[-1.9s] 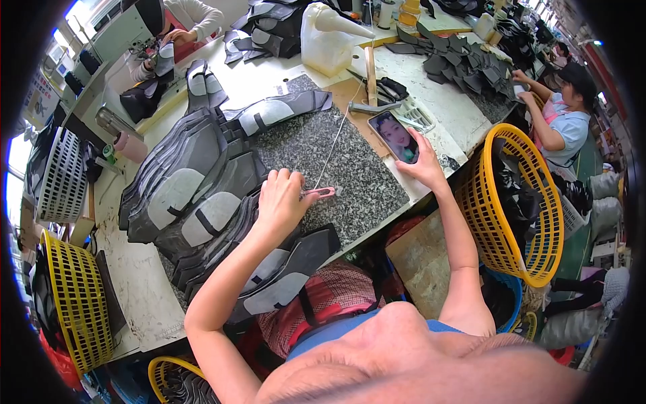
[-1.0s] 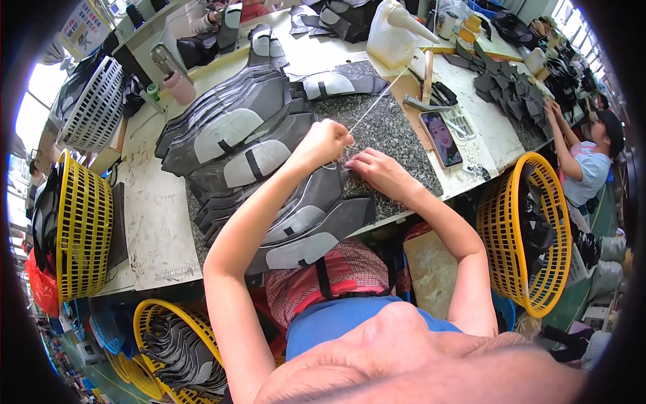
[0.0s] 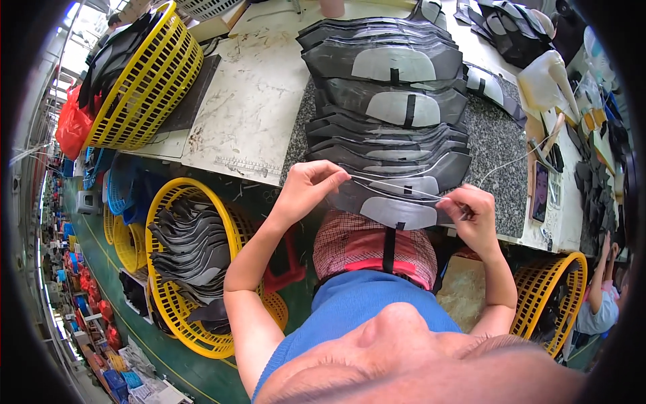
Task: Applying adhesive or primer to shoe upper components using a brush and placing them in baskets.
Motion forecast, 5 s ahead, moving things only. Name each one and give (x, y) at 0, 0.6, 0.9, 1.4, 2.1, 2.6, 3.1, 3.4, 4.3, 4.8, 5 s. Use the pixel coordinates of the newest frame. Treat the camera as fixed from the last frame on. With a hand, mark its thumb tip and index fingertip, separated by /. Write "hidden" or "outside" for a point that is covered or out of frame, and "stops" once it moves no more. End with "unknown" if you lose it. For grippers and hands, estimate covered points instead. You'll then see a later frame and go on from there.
pink thread snips: (459, 211) (465, 186) (463, 164) (461, 151) (491, 137) hidden hidden hidden (453, 157) (448, 146) (466, 145)
thin white reinforcement tape: (404, 189) (411, 175) (419, 172) (439, 153) (466, 194) (452, 168) (443, 167) (439, 170) (409, 151) (427, 149) (438, 148)
left hand: (344, 176)/(345, 178) (352, 158)/(345, 161) (337, 157)/(337, 152) (421, 186)/(425, 159) (453, 158)/(458, 154) (440, 149)/(444, 146) (439, 153)/(440, 150) (430, 167)/(430, 164) (357, 151)/(351, 151) (419, 170)/(424, 148) (420, 168)/(426, 146)
right hand: (442, 203)/(443, 204) (449, 177)/(449, 180) (443, 159)/(451, 161) (442, 152)/(449, 147) (486, 137)/(480, 146) (450, 150)/(462, 154) (441, 147)/(451, 152) (438, 178)/(438, 168) (433, 153)/(441, 157) (431, 147)/(440, 146) (445, 147)/(450, 143)

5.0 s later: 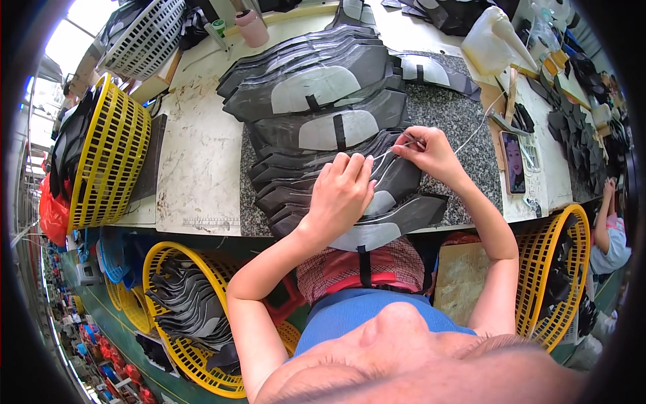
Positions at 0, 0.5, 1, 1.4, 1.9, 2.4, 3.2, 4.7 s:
pink thread snips: (415, 143) hidden hidden hidden hidden hidden hidden (368, 158)
thin white reinforcement tape: (385, 158) (468, 139) (405, 125) (402, 123) (404, 123) (402, 123) (451, 129) (326, 165)
right hand: (393, 153)/(398, 146) (390, 134)/(397, 123) (393, 139)/(406, 145) (387, 138)/(401, 145) (394, 138)/(408, 145) (386, 135)/(398, 142) (418, 151)/(417, 151) (349, 164)/(365, 164)

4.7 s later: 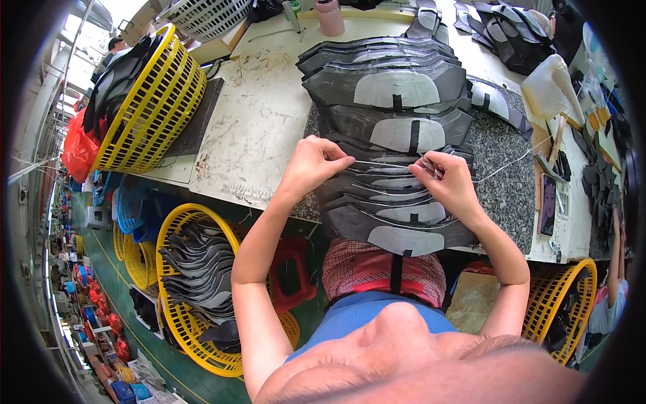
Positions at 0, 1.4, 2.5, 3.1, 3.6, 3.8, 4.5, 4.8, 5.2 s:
pink thread snips: (430, 168) (451, 149) hidden (465, 140) (464, 140) (466, 142) hidden hidden hidden
thin white reinforcement tape: (389, 165) (510, 151) (506, 147) (507, 145) (509, 146) (513, 149) hidden hidden hidden
small stack of black and grey shoe uppers: (394, 200) (394, 200) (394, 200) (398, 194) (391, 203) (400, 209) (266, 287) (193, 318) (228, 329)
left hand: (350, 162)/(341, 159) (419, 186)/(426, 162) (421, 187)/(425, 159) (441, 181)/(428, 156) (446, 210)/(436, 178) (449, 219)/(439, 189) (287, 237)/(248, 190) (192, 300)/(175, 285) (236, 322)/(219, 307)
right hand: (412, 169)/(425, 173) (442, 149)/(453, 149) (444, 148)/(452, 158) (446, 138)/(451, 139) (444, 140)/(452, 138) (446, 142)/(456, 138) (454, 134)/(463, 134) (455, 137)/(460, 133) (462, 139)/(465, 137)

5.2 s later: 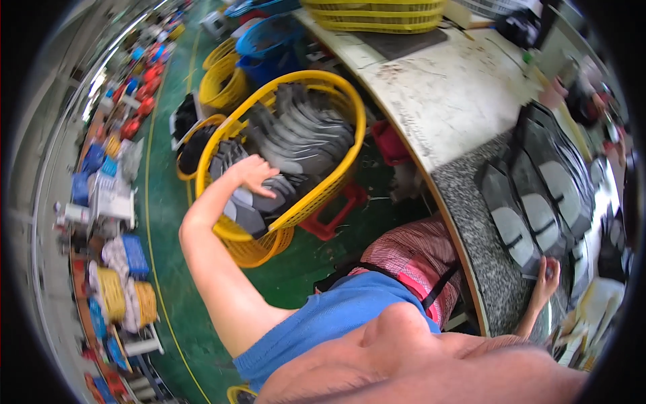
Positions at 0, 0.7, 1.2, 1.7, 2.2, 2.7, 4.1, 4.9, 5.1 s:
pink thread snips: hidden hidden hidden hidden (523, 339) (508, 326) hidden hidden hidden
thin white reinforcement tape: hidden (535, 278) (552, 292) (552, 292) (511, 331) (526, 331) (495, 233) (516, 227) (519, 228)
small stack of black and grey shoe uppers: (257, 197) (281, 176) (266, 177) stops
large stack of black and grey shoe uppers: (540, 194) (540, 194) (534, 186) (514, 217) stops
left hand: (271, 199)/(269, 174) (357, 182)/(341, 167) (526, 129)/(514, 116) (488, 164)/(475, 139) (463, 267)/(482, 251) (464, 276)/(481, 269) (505, 210)/(509, 206) (513, 181)/(510, 170) (522, 178)/(530, 174)
right hand: (543, 260)/(545, 261) (556, 270)/(555, 269) (557, 233)/(549, 235) (530, 276)/(528, 274) (515, 337)/(524, 331) (510, 323)/(517, 323) (506, 241)/(523, 226) (547, 247)/(546, 254) (547, 250)/(549, 256)

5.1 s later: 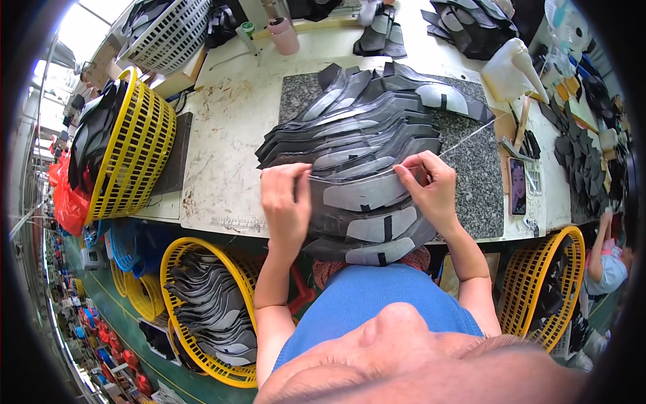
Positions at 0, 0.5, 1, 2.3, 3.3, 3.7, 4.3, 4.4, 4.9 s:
pink thread snips: hidden hidden hidden hidden (423, 153) (406, 136) (405, 121) (406, 120) hidden
thin white reinforcement tape: (363, 178) (396, 160) (430, 129) (442, 124) (365, 161) (359, 153) (382, 133) (383, 132) (414, 116)
left hand: (306, 174)/(304, 167) (392, 173)/(386, 164) (418, 144)/(411, 123) (425, 137)/(428, 132) (313, 174)/(309, 174) (307, 168)/(299, 169) (384, 165)/(381, 141) stops
right hand: (396, 169)/(405, 168) (410, 154)/(415, 150) (438, 164)/(438, 176) (412, 159)/(426, 167) (401, 156)/(412, 158) (390, 142)/(399, 139) (392, 130)/(404, 126) (393, 128)/(406, 125) (409, 129)/(421, 140)

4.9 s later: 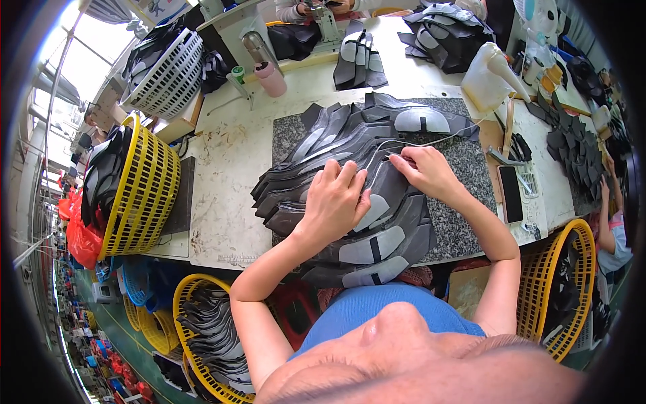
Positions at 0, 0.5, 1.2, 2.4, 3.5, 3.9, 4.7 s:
thin white reinforcement tape: (399, 143) (385, 146) (419, 158) (332, 179) (385, 145) (379, 148) (404, 140)
right hand: (390, 159)/(405, 167) (379, 157)/(396, 163) (435, 171)/(432, 174) (360, 166)/(372, 165) (386, 157)/(408, 167) (375, 152)/(393, 157) (419, 152)/(421, 155)

